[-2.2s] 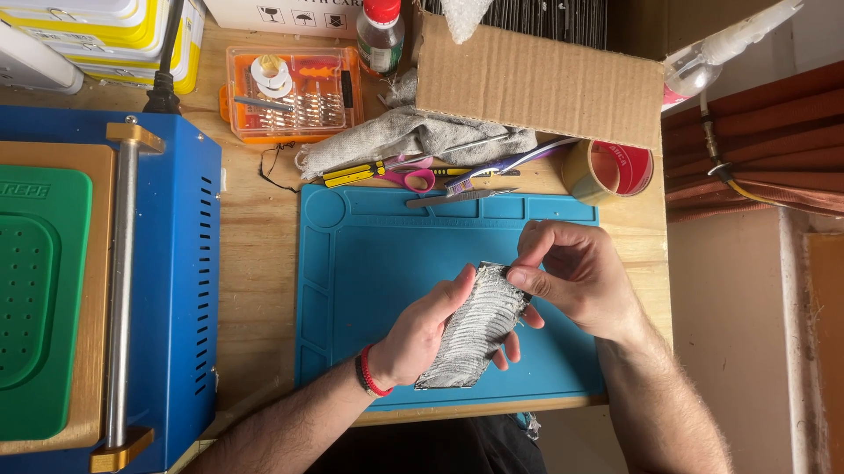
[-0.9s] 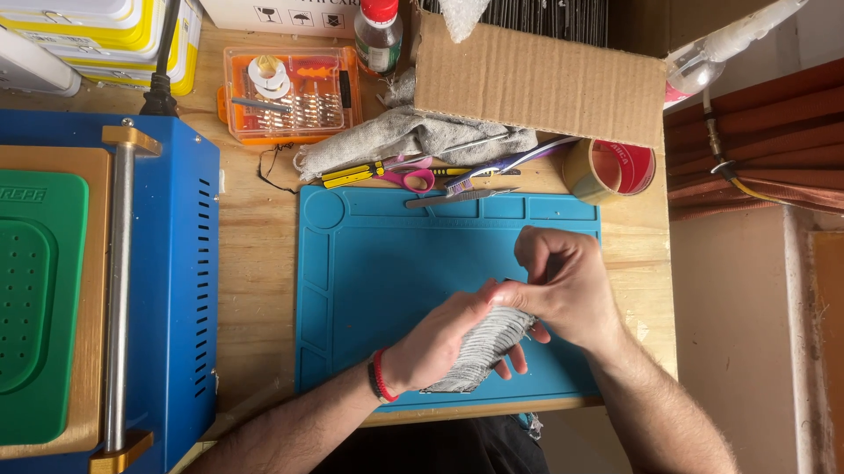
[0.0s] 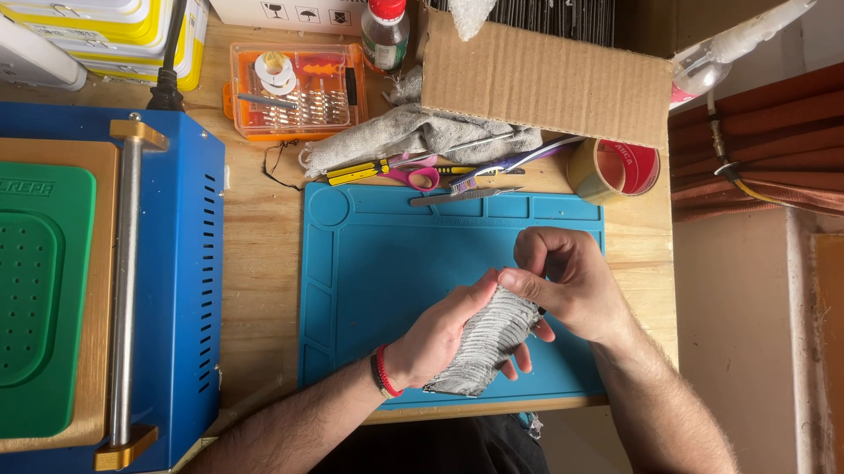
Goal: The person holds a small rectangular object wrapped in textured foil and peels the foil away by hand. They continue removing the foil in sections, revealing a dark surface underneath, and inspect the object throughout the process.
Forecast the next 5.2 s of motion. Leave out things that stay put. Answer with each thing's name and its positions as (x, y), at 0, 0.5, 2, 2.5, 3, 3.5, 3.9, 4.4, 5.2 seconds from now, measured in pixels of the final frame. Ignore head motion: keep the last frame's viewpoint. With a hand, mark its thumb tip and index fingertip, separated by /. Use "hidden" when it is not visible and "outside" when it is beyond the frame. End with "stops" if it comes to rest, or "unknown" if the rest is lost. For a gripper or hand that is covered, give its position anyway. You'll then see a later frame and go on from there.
left hand: (495, 273)/(549, 314) (481, 266)/(552, 298) (483, 265)/(547, 299) (511, 297)/(551, 334) (501, 265)/(550, 324) (486, 258)/(554, 302) (497, 274)/(545, 316) (482, 261)/(550, 291) (495, 270)/(551, 314)
right hand: (499, 281)/(534, 288) (523, 275)/(514, 273) (528, 274)/(513, 269) (494, 292)/(543, 303) (509, 286)/(526, 289) (562, 248)/(533, 265) (505, 285)/(533, 289) (528, 271)/(512, 267) (519, 282)/(504, 271)

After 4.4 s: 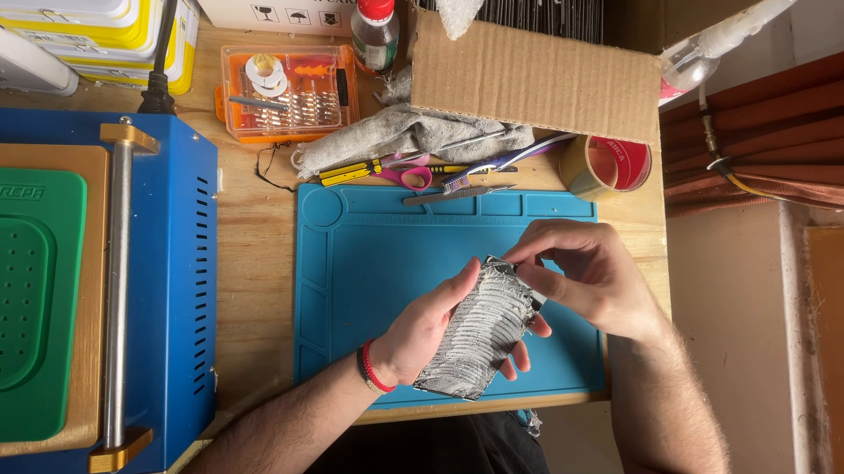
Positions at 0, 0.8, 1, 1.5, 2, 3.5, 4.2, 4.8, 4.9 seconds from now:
left hand: (475, 260)/(543, 288) (488, 268)/(545, 311) (494, 276)/(548, 311) (495, 267)/(543, 327) (485, 266)/(539, 310) (489, 274)/(543, 312) (500, 279)/(547, 315) (499, 277)/(546, 318) (499, 279)/(546, 322)
right hand: (521, 269)/(505, 265) (512, 279)/(497, 268) (497, 286)/(513, 288) (505, 282)/(509, 288) (507, 270)/(508, 278) (528, 283)/(505, 275) (528, 291)/(512, 283) (514, 297)/(509, 283) (512, 293)/(506, 283)

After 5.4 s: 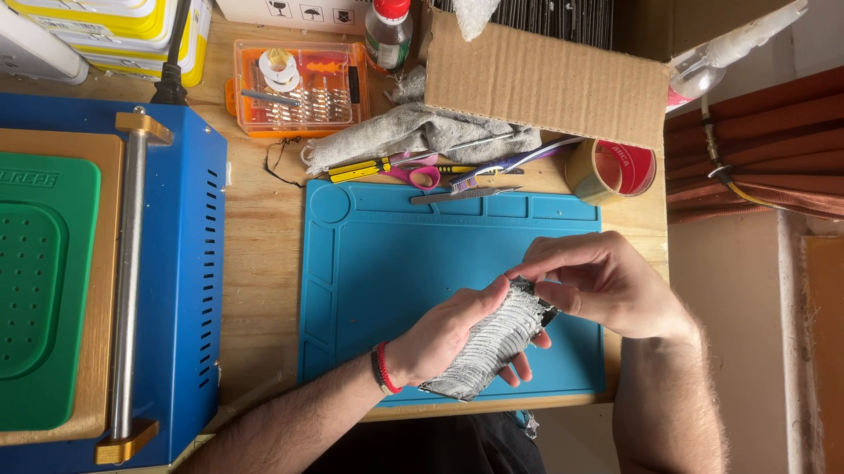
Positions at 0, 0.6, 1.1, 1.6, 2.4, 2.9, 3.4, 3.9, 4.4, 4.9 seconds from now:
rectangular dark screen panel with textured silvery film: (489, 338) (488, 337) (484, 333) (483, 328) (475, 304) (474, 308) (478, 308) (481, 320) (468, 301) (467, 286)
left hand: (509, 278)/(548, 330) (504, 269)/(545, 321) (500, 271)/(543, 291) (498, 263)/(541, 299) (440, 253)/(506, 246) (444, 249)/(508, 241) (454, 255)/(508, 245) (459, 251)/(515, 243) (455, 235)/(503, 226) (458, 225)/(503, 220)
right hand: (532, 291)/(517, 285) (503, 290)/(497, 277) (503, 278)/(509, 271) (504, 270)/(511, 263) (495, 257)/(467, 232) (476, 267)/(462, 253) (479, 266)/(479, 268) (471, 266)/(466, 277) (471, 254)/(457, 243) (480, 234)/(460, 227)

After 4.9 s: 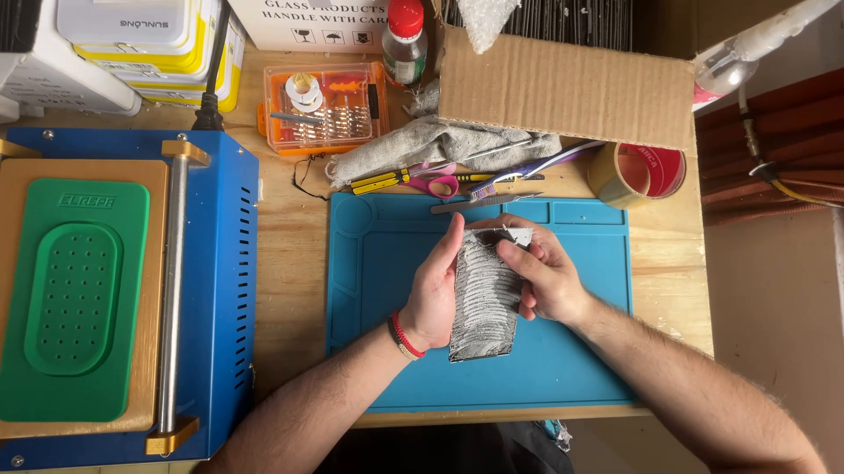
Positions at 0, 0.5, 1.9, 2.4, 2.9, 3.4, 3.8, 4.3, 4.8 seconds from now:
left hand: (476, 234)/(522, 227) (489, 236)/(543, 229) (478, 235)/(536, 228) (470, 232)/(521, 226) (470, 227)/(521, 224) (465, 229)/(513, 225) (466, 224)/(514, 230) (472, 226)/(524, 235) (476, 229)/(534, 242)
right hand: (499, 241)/(480, 235) (496, 256)/(478, 252) (511, 254)/(481, 222) (510, 246)/(486, 246) (510, 264)/(486, 237) (506, 240)/(486, 251) (502, 240)/(492, 245) (490, 244)/(488, 246) (477, 272)/(491, 256)

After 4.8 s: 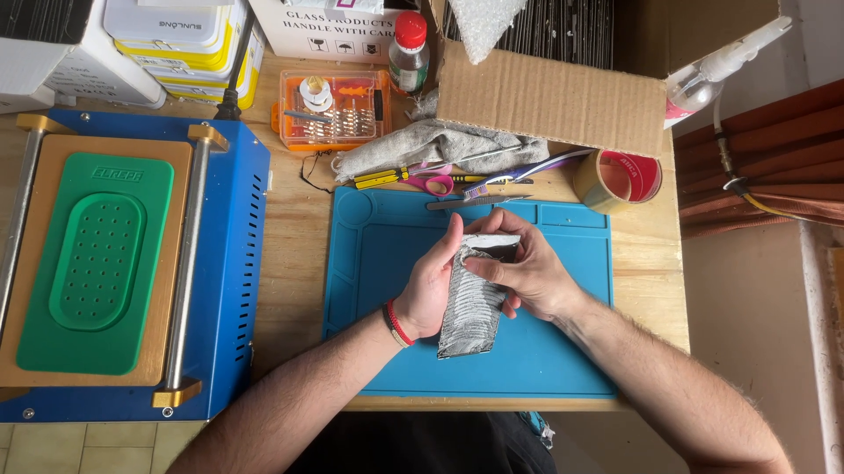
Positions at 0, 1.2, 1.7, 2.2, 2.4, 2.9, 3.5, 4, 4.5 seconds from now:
rectangular dark screen panel with textured silvery film: (476, 295) (486, 296) (492, 292) (487, 293) (494, 299) (483, 297) (500, 301) stops
left hand: (466, 215)/(519, 229) (481, 239)/(537, 245) (515, 267)/(483, 291) (484, 247)/(493, 258) (477, 249)/(500, 243) (468, 248)/(494, 256) (482, 256)/(504, 277) (483, 257)/(509, 278) (482, 268)/(502, 287)
right hand: (467, 263)/(482, 250) (481, 233)/(484, 246) (510, 232)/(513, 235) (513, 256)/(513, 246) (512, 244)/(514, 240) (500, 241)/(499, 237) (499, 240)/(498, 244) (506, 239)/(505, 245) (507, 238)/(506, 245)

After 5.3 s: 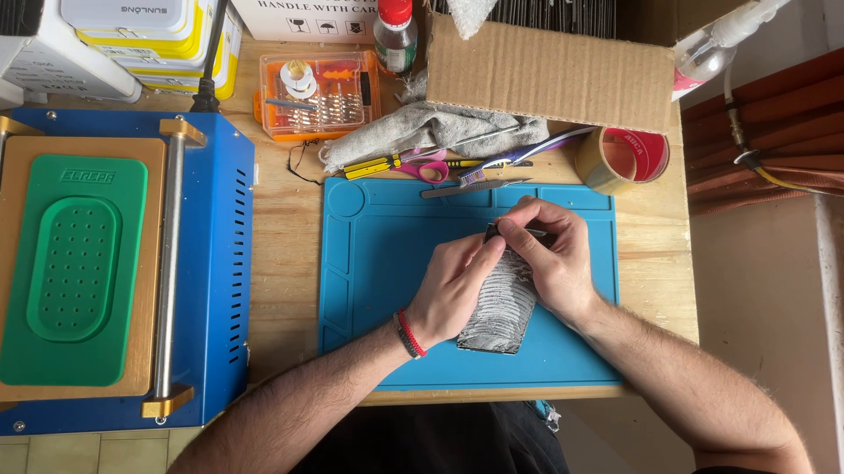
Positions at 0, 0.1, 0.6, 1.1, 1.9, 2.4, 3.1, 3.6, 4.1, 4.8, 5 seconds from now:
rectangular dark screen panel with textured silvery film: (501, 290) (501, 291) (496, 289) (497, 291) (499, 290) (497, 290) (490, 266) (475, 262) (482, 281) (477, 287) (475, 289)
left hand: (490, 244)/(494, 278) (485, 245)/(502, 273) (493, 245)/(511, 266) (492, 250)/(508, 266) (503, 246)/(522, 247) (519, 251)/(527, 243) (467, 219)/(493, 207) (424, 222)/(498, 201) (434, 227)/(520, 234) (419, 207)/(500, 227) (411, 203)/(493, 224)
right hand: (500, 222)/(501, 231) (499, 222)/(499, 233) (503, 221)/(500, 229) (512, 221)/(507, 230) (532, 228)/(502, 228) (530, 230)/(498, 226) (529, 218)/(504, 210) (492, 242)/(480, 243) (475, 272)/(470, 280) (468, 264)/(479, 294) (478, 257)/(496, 290)

